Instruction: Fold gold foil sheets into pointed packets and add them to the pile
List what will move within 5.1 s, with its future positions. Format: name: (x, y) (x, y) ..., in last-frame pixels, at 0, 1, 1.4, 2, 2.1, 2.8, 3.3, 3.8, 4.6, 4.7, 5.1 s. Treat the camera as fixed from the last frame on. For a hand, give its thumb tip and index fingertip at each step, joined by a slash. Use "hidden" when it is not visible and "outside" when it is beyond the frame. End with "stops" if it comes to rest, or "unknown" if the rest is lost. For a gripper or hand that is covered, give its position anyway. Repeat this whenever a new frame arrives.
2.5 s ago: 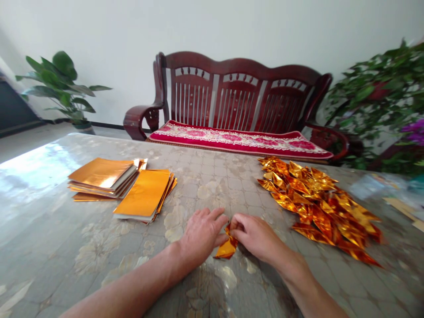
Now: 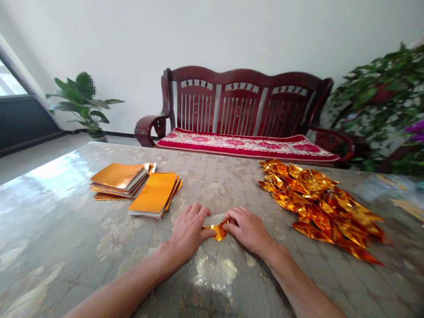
folded gold foil sheet: (217, 228) (220, 230) (221, 232) (222, 236) (221, 237) (223, 221) (221, 225) (221, 232) (221, 240) (220, 239) (212, 209)
left hand: (213, 231)/(210, 218) (210, 230)/(210, 232) (216, 231)/(209, 236) (213, 237)/(209, 237) (212, 235)/(208, 237) (223, 223)/(221, 229) (221, 221)/(218, 235) (222, 223)/(218, 237) (226, 223)/(228, 234) (225, 224)/(223, 232) (212, 203)/(211, 206)
right hand: (226, 225)/(225, 226) (229, 222)/(229, 225) (228, 224)/(230, 225) (229, 230)/(228, 223) (228, 230)/(230, 225) (228, 221)/(225, 210) (223, 219)/(221, 216) (223, 220)/(223, 227) (227, 214)/(228, 220) (226, 212)/(227, 214) (234, 212)/(231, 209)

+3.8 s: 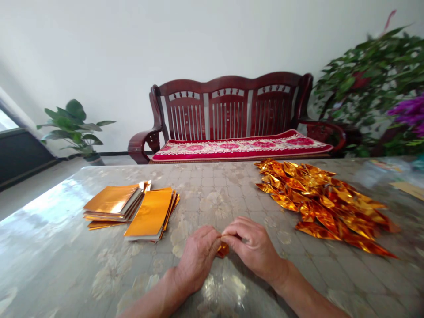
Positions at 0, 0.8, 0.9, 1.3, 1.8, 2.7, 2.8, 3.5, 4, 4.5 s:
folded gold foil sheet: (223, 247) (222, 257) (222, 256) (210, 223) (214, 227) (212, 226) (211, 227) (211, 228) (218, 232) (220, 232)
left hand: (223, 237)/(220, 252) (225, 238)/(230, 248) (225, 239)/(225, 246) (209, 218)/(209, 220) (215, 230)/(213, 225) (218, 228)/(217, 231) (219, 228)/(214, 231) (213, 230)/(212, 235) (215, 232)/(224, 233) (219, 235)/(220, 229)
right hand: (222, 234)/(224, 242) (225, 227)/(227, 233) (224, 225)/(226, 227) (232, 224)/(229, 221) (222, 236)/(223, 233) (229, 229)/(231, 241) (228, 227)/(227, 221) (223, 226)/(219, 226) (223, 228)/(222, 222) (224, 234)/(217, 222)

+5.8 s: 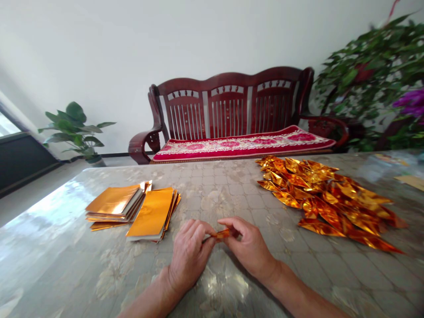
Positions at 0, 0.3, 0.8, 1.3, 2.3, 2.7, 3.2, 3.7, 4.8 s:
folded gold foil sheet: (221, 235) (218, 234) (217, 240) (217, 250) (219, 257) (219, 257) (220, 259) (220, 260) (215, 247)
left hand: (213, 233)/(213, 237) (211, 230)/(211, 235) (213, 226)/(212, 229) (218, 233)/(216, 237) (219, 230)/(223, 236) (217, 232)/(220, 236) (216, 231)/(220, 236) (215, 231)/(219, 237) (214, 222)/(217, 229)
right hand: (226, 234)/(217, 224) (224, 232)/(219, 221) (226, 231)/(220, 220) (219, 232)/(219, 215) (228, 228)/(226, 233) (230, 230)/(229, 238) (229, 229)/(227, 235) (230, 229)/(228, 235) (224, 231)/(217, 224)

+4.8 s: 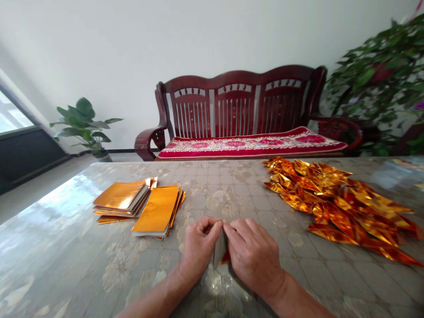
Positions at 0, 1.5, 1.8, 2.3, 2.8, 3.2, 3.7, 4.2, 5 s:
folded gold foil sheet: (221, 248) (224, 248) (226, 247) (228, 236) (232, 231) (232, 230) (227, 230) stops
left hand: (220, 223)/(222, 229) (233, 239)/(229, 234) (234, 238)/(231, 239) (213, 247)/(222, 230) (227, 237)/(226, 240) (224, 234)/(231, 235) (217, 233)/(225, 238) (224, 242)/(226, 243) (221, 234)/(222, 239)
right hand: (231, 233)/(223, 225) (234, 224)/(236, 233) (233, 223)/(234, 232) (238, 217)/(239, 225) (242, 217)/(242, 224) (241, 220)/(242, 216) (243, 224)/(237, 226) (243, 232)/(239, 232) (242, 226)/(240, 229)

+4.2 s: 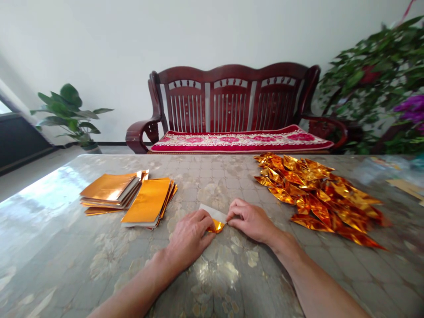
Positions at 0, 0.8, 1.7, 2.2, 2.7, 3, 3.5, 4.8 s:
left hand: (213, 231)/(214, 232) (211, 224)/(211, 229) (213, 234)/(221, 226) (211, 237)/(217, 226) (213, 237)/(218, 230) (217, 241)/(220, 239) (213, 230)/(214, 235) (216, 232)/(211, 229)
right hand: (231, 221)/(228, 222) (230, 216)/(229, 219) (229, 215)/(229, 219) (224, 218)/(230, 220) (223, 217)/(229, 219) (224, 217)/(227, 211) (222, 220)/(228, 219) (224, 223)/(226, 224)

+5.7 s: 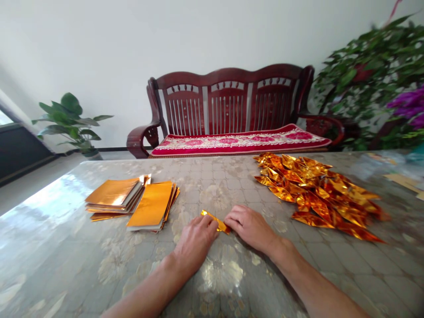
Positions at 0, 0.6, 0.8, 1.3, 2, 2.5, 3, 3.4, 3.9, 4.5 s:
folded gold foil sheet: (218, 223) (216, 233) (216, 236) (214, 233) (213, 229) (210, 226) (218, 226) (223, 231) stops
left hand: (216, 230)/(217, 232) (220, 269)/(218, 229) (212, 244)/(216, 236) (209, 245)/(217, 237) (208, 245)/(212, 245) (206, 243)/(212, 243) (217, 223)/(215, 233) (219, 225)/(218, 234) (217, 224)/(216, 227) (209, 213)/(216, 222)
right hand: (227, 221)/(226, 227) (227, 233)/(223, 238) (225, 239)/(219, 242) (223, 236)/(220, 240) (226, 233)/(219, 238) (222, 235)/(218, 237) (223, 218)/(221, 209) (221, 218)/(218, 219) (220, 219)/(219, 225) (223, 215)/(217, 219)

